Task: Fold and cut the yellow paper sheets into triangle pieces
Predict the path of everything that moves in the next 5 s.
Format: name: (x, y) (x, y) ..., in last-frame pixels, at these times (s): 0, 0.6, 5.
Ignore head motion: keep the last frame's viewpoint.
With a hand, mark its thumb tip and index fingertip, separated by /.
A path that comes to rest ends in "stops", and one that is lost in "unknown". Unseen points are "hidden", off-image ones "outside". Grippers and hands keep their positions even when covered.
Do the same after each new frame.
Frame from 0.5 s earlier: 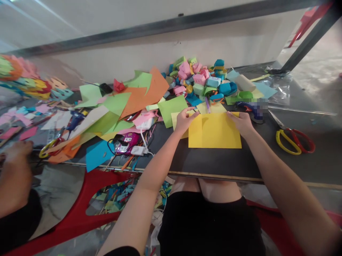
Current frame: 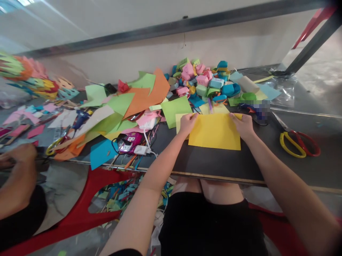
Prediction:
bright yellow paper sheet: (215, 132) (215, 131) (247, 136)
left hand: (198, 112)/(190, 121) (196, 110)/(193, 120) (214, 111)/(215, 108)
right hand: (227, 113)/(228, 118) (227, 114)/(228, 116) (221, 107)/(228, 112)

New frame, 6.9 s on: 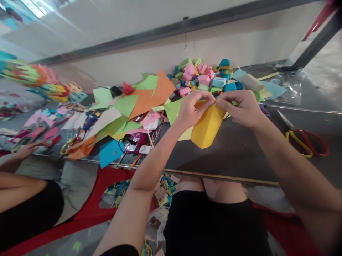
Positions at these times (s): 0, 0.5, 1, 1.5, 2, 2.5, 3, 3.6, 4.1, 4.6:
bright yellow paper sheet: (208, 125) (223, 133) (222, 137) (223, 137) (221, 137) (217, 132) (218, 122) (216, 123) (218, 122) (221, 120)
left hand: (216, 100)/(212, 101) (206, 106)/(199, 112) (205, 113)/(198, 123) (205, 112)/(198, 123) (204, 112)/(199, 123) (199, 110)/(197, 118) (196, 108)/(190, 119) stops
right hand: (213, 101)/(214, 108) (220, 114)/(227, 119) (221, 119)/(225, 124) (222, 119)/(225, 124) (222, 119)/(227, 124) (227, 119)/(229, 114) (229, 112)/(230, 117) (230, 112)/(233, 119) (230, 112)/(234, 120) (235, 111)/(234, 118)

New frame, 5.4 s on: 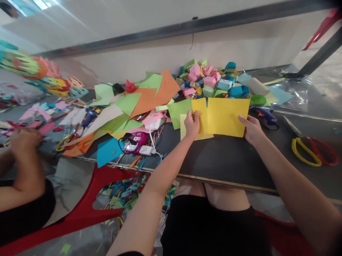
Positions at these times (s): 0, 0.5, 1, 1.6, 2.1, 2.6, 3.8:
bright yellow paper sheet: (223, 117) (229, 115) (232, 115) (219, 127) (229, 132) (227, 140) (225, 139)
left hand: (199, 109)/(196, 116) (197, 108)/(204, 111) (209, 119)/(208, 109) (217, 107)/(221, 114) unknown

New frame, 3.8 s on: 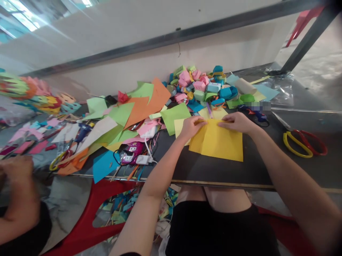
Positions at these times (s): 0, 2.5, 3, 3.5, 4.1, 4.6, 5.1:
bright yellow paper sheet: (219, 140) (237, 116) hidden hidden (213, 121) (213, 120) (217, 115)
left hand: (207, 121)/(205, 122) (184, 105)/(182, 117) (186, 110)/(180, 119) (195, 111)/(188, 106) (199, 116)/(198, 120) (195, 114)/(197, 115) (193, 111)/(195, 112)
right hand: (216, 126)/(222, 127) (249, 102)/(255, 115) unknown

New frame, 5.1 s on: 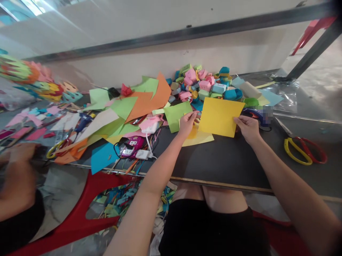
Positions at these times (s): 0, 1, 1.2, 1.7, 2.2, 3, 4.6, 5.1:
bright yellow paper sheet: (220, 117) (223, 124) (223, 131) (219, 119) (221, 113) (214, 117) (199, 126) (202, 118)
scissors with red and yellow handles: (298, 144) (298, 144) (298, 144) (298, 144) (298, 144) (298, 144) (295, 142) (288, 143)
left hand: (196, 111)/(199, 112) (209, 123)/(207, 126) (211, 126)/(207, 129) (201, 116)/(199, 115) (209, 120)/(204, 125) (213, 126)/(208, 117) (187, 120)/(193, 119) (191, 109)/(193, 107)
right hand: (232, 117)/(231, 119) (247, 108)/(238, 118) (237, 114)/(239, 120) (234, 115)/(234, 120) (233, 116)/(235, 120) (224, 124)/(218, 125) (285, 139)/(285, 135) unknown

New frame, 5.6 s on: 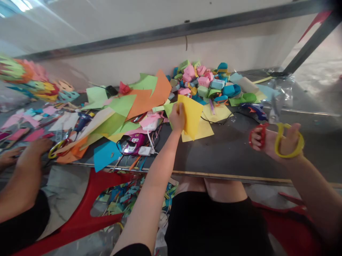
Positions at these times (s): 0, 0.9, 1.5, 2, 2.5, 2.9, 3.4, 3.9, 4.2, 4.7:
scissors with red and yellow handles: (276, 135) (237, 128) (239, 132) (237, 131) (238, 132) (238, 133) (238, 132) (238, 133) (238, 133) (243, 131)
right hand: (297, 118)/(259, 136) (248, 111)/(235, 141) (248, 118)/(241, 143) (242, 117)/(232, 144) (240, 121)/(236, 143) (240, 123)/(231, 147) (240, 122)/(231, 147) (238, 123)/(229, 147) (238, 124)/(232, 146) (248, 124)/(243, 142)

